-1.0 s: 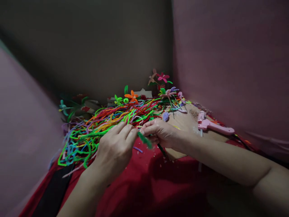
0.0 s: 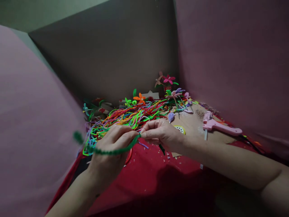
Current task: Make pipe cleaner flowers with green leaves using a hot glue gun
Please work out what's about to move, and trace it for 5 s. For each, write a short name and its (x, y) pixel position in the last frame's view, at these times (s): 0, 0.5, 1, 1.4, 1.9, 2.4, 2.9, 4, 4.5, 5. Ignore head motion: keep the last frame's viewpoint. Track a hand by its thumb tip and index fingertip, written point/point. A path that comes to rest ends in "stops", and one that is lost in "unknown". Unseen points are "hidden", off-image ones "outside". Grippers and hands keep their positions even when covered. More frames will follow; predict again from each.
dark green pipe cleaner leaf: (129, 146) (139, 122) (137, 122) (139, 123) (150, 141) (146, 145) (146, 138) (145, 135) (142, 134) (142, 135)
left hand: (134, 140)/(139, 136) (144, 133)/(140, 138) (139, 130)/(139, 135) (139, 129)/(135, 136) (142, 130)/(138, 137) (140, 128)/(139, 132) (140, 126)/(140, 130) (137, 123)/(138, 125) (140, 127)/(139, 131) (139, 127)/(137, 134)
right hand: (141, 136)/(143, 135) (145, 134)/(144, 137) (142, 135)/(143, 136) (146, 136)/(148, 141) (144, 129)/(143, 132) (140, 134)/(144, 138) (141, 130)/(144, 135) (143, 139)/(143, 144) (145, 141)/(144, 145) (147, 143)/(146, 148)

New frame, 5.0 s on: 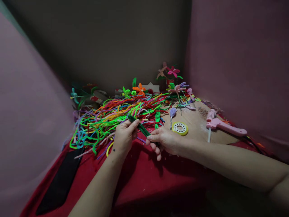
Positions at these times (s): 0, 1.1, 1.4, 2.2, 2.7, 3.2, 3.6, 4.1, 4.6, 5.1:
dark green pipe cleaner leaf: (143, 129) (140, 126) (140, 125) (150, 129) (152, 135) (148, 129) (148, 130) (147, 128) (153, 137) (151, 129)
left hand: (140, 120)/(137, 127) (151, 128)/(146, 136) (151, 128)/(145, 135) (146, 131)/(149, 128) (149, 136)/(152, 135) (144, 132)/(146, 132) (144, 132)/(147, 133) (144, 130)/(147, 130) (149, 138)/(153, 142) (148, 132)/(149, 133)
right hand: (147, 139)/(147, 144) (150, 133)/(148, 141) (151, 133)/(149, 139) (152, 134)/(153, 137) (153, 138)/(155, 140) (151, 126)/(153, 130) (151, 129)/(151, 131) (153, 134)/(152, 136) (153, 134)/(154, 137) (150, 132)/(155, 133)

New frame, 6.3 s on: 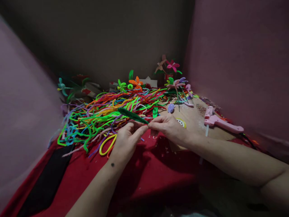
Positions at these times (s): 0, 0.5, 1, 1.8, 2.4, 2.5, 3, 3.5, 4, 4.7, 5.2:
dark green pipe cleaner leaf: (134, 116) (135, 121) (138, 124) (146, 107) (149, 106) (145, 104) (147, 107) (151, 109) stops
lavender pipe cleaner flower bud on a stem: (171, 108) (171, 108) (171, 108) (171, 108) (171, 108) (171, 108) (171, 107) (170, 108) (173, 91) (159, 99) (161, 100)
yellow tape roll: (180, 124) (180, 124) (180, 124) (180, 124) (180, 124) (180, 124) (180, 124) (180, 124) (166, 116) (164, 128) (163, 130)
left hand: (146, 126)/(144, 131) (149, 128)/(146, 134) (142, 122)/(140, 126) (155, 120)/(151, 119) (157, 115)/(152, 116) (153, 113)/(149, 114) (153, 118)/(149, 117) (154, 121)/(152, 119) (156, 121)/(154, 122) (156, 121)/(155, 121) (158, 122)/(156, 120)
right hand: (150, 126)/(151, 134) (147, 133)/(148, 138) (146, 134)/(150, 138) (150, 117)/(152, 125) (150, 118)/(153, 123) (154, 114)/(155, 118) (167, 111)/(173, 116) (170, 117)/(171, 116) (170, 102)/(175, 109) (161, 111)/(163, 116) (160, 111)/(164, 116)

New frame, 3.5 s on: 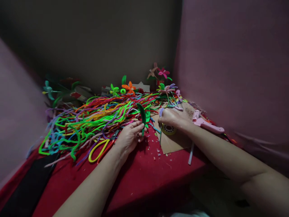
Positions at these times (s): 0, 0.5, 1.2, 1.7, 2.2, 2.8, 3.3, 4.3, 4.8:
lavender pipe cleaner flower bud on a stem: (162, 112) (163, 97) (150, 104) (152, 105) (151, 105) (157, 101) stops
yellow tape roll: (168, 128) (157, 120) (155, 132) (154, 134) (152, 136) (151, 128) (154, 129) (160, 132) (160, 133)
right hand: (161, 120)/(162, 120) (160, 107)/(165, 113) (152, 115)/(154, 120) (151, 115)/(155, 119) (150, 117)/(154, 122) (151, 117)/(150, 118) (147, 125)/(148, 126) (149, 122)/(151, 124) (149, 126)/(149, 125)

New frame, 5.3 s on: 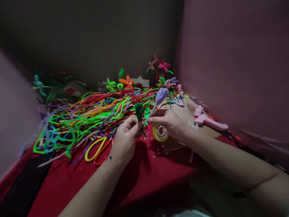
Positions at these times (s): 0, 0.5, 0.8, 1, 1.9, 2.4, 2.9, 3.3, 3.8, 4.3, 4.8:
dark green pipe cleaner leaf: (139, 112) (139, 111) (143, 109) (143, 109) (144, 105) (144, 105) (144, 104) (145, 106) (159, 111) (166, 114) (165, 119)
lavender pipe cleaner flower bud on a stem: (161, 96) (159, 98) (156, 98) (157, 99) (161, 98) (162, 99) (159, 96) (155, 93) (152, 93) (163, 96) (162, 96)
left hand: (144, 121)/(142, 124) (147, 122)/(144, 122) (148, 123)/(145, 123) (149, 124)/(147, 123) (147, 127)/(150, 126) (146, 127)/(151, 124) (143, 124)/(146, 124) (145, 125)/(147, 126) (149, 128)/(149, 132) (149, 126)/(148, 134) (145, 126)/(148, 128)
right hand: (147, 121)/(149, 120) (148, 124)/(150, 124) (147, 126)/(145, 125) (147, 127)/(143, 126) (148, 123)/(148, 119) (148, 124)/(148, 122) (146, 124)/(148, 123) (149, 122)/(149, 123) (150, 127)/(147, 127) (149, 123)/(147, 128) (147, 126)/(146, 129)

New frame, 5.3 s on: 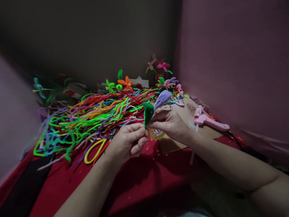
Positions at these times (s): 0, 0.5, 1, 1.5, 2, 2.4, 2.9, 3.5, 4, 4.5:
dark green pipe cleaner leaf: (148, 112) (142, 108) (138, 102) (147, 109) (148, 110) (153, 113) (142, 103) (153, 109) (165, 113) (146, 112)
lavender pipe cleaner flower bud on a stem: (163, 98) (166, 102) (159, 97) (167, 108) (164, 107) (165, 109) (164, 100) (152, 91) (156, 92) (163, 96)
yellow tape roll: (156, 132) (156, 133) (155, 131) (149, 137) (141, 137) (152, 137) (156, 137) stops
left hand: (148, 128)/(144, 137) (146, 129)/(145, 129) (142, 127)/(143, 133) (138, 126)/(140, 125) (139, 126)/(138, 126) (137, 128)/(138, 129) (143, 127)/(143, 132) (146, 125)/(147, 133) (147, 129)/(148, 135) (149, 130)/(150, 134)
right hand: (147, 126)/(147, 126) (146, 125)/(146, 127) (148, 127)/(147, 125) (148, 129)/(145, 126) (141, 133)/(137, 125) (141, 129)/(139, 133) (147, 125)/(147, 132) (147, 126)/(144, 125) (148, 125)/(145, 127) (149, 125)/(150, 121)

